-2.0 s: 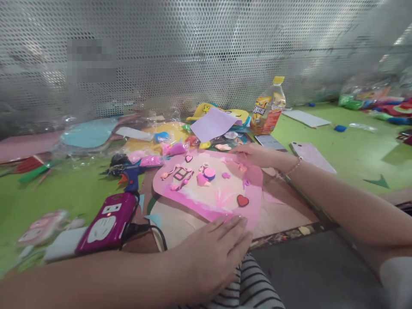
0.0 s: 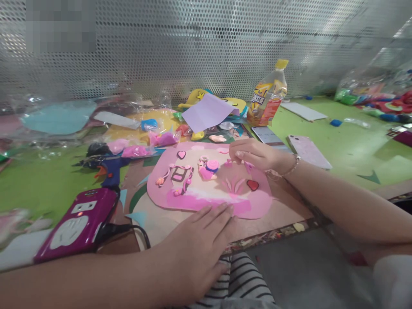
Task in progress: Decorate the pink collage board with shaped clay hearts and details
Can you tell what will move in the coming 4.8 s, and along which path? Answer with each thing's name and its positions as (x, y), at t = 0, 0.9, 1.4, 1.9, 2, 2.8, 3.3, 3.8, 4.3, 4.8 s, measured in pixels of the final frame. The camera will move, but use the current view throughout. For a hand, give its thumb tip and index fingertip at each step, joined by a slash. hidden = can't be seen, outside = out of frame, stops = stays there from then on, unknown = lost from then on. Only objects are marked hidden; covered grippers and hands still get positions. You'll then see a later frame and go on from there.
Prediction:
thin pink clay strip: hidden (239, 134) (236, 154) (233, 156) stops
left hand: (233, 271)/(238, 223) (233, 269)/(238, 222) (230, 266)/(233, 219) stops
right hand: (236, 155)/(241, 167) (238, 129)/(235, 141) (238, 130)/(236, 148) (230, 147)/(232, 156) (230, 148)/(232, 156) (229, 146)/(234, 156) (228, 145)/(235, 155) stops

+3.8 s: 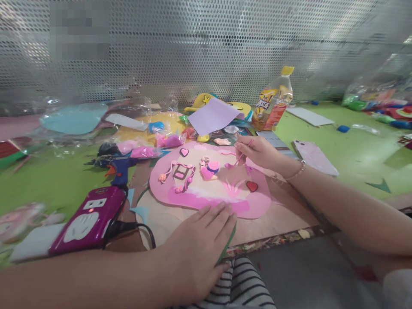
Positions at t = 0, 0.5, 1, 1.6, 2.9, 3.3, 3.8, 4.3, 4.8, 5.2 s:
thin pink clay strip: (238, 160) (236, 159) (237, 160) (235, 161) (228, 172) (231, 172) stops
left hand: (234, 266)/(237, 221) (233, 266)/(237, 220) (233, 267)/(236, 221) (233, 267)/(236, 221) (235, 266)/(237, 220) (234, 266)/(236, 220) (234, 266)/(237, 220) (234, 267)/(236, 221) (237, 281)/(242, 230) (234, 285)/(243, 237)
right hand: (233, 146)/(239, 157) (232, 146)/(238, 156) (231, 147)/(239, 157) (234, 146)/(240, 159) (227, 171)/(234, 174) (232, 172)/(236, 176) (235, 168)/(242, 173) (233, 162)/(240, 170) (232, 159)/(242, 167) (234, 160)/(246, 170)

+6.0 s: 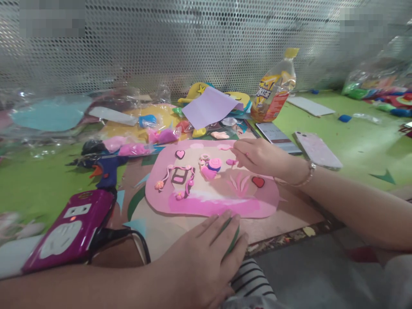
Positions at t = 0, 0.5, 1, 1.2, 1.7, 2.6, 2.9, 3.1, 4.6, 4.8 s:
left hand: (237, 286)/(247, 238) (237, 285)/(247, 239) (238, 283)/(247, 239) (238, 284)/(248, 240) (237, 283)/(247, 239) (236, 280)/(247, 239) (235, 277)/(247, 238) stops
right hand: (232, 152)/(239, 161) (239, 140)/(241, 149) (236, 162)/(239, 164) (236, 161)/(240, 164) (240, 153)/(240, 154) (236, 160)/(238, 163) stops

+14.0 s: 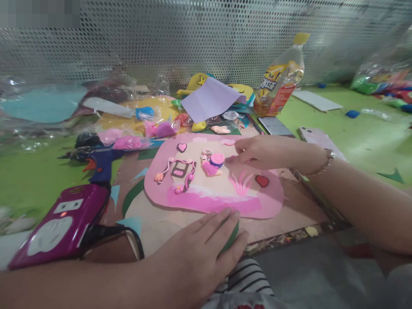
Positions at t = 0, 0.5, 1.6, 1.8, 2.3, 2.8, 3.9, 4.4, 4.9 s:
left hand: (228, 273)/(246, 237) (227, 273)/(245, 236) (236, 275)/(246, 236) (235, 280)/(247, 234) (233, 276)/(247, 234) (233, 276)/(248, 235) (217, 234)/(207, 190) (217, 236)/(211, 193) (244, 166)/(241, 168)
right hand: (243, 159)/(230, 168) (242, 158)/(236, 166) (242, 136)/(236, 143) (238, 144)/(242, 146) (236, 153)/(243, 155) (240, 148)/(237, 152) (239, 139)/(240, 142) (241, 134)/(233, 133) (245, 177)/(236, 177)

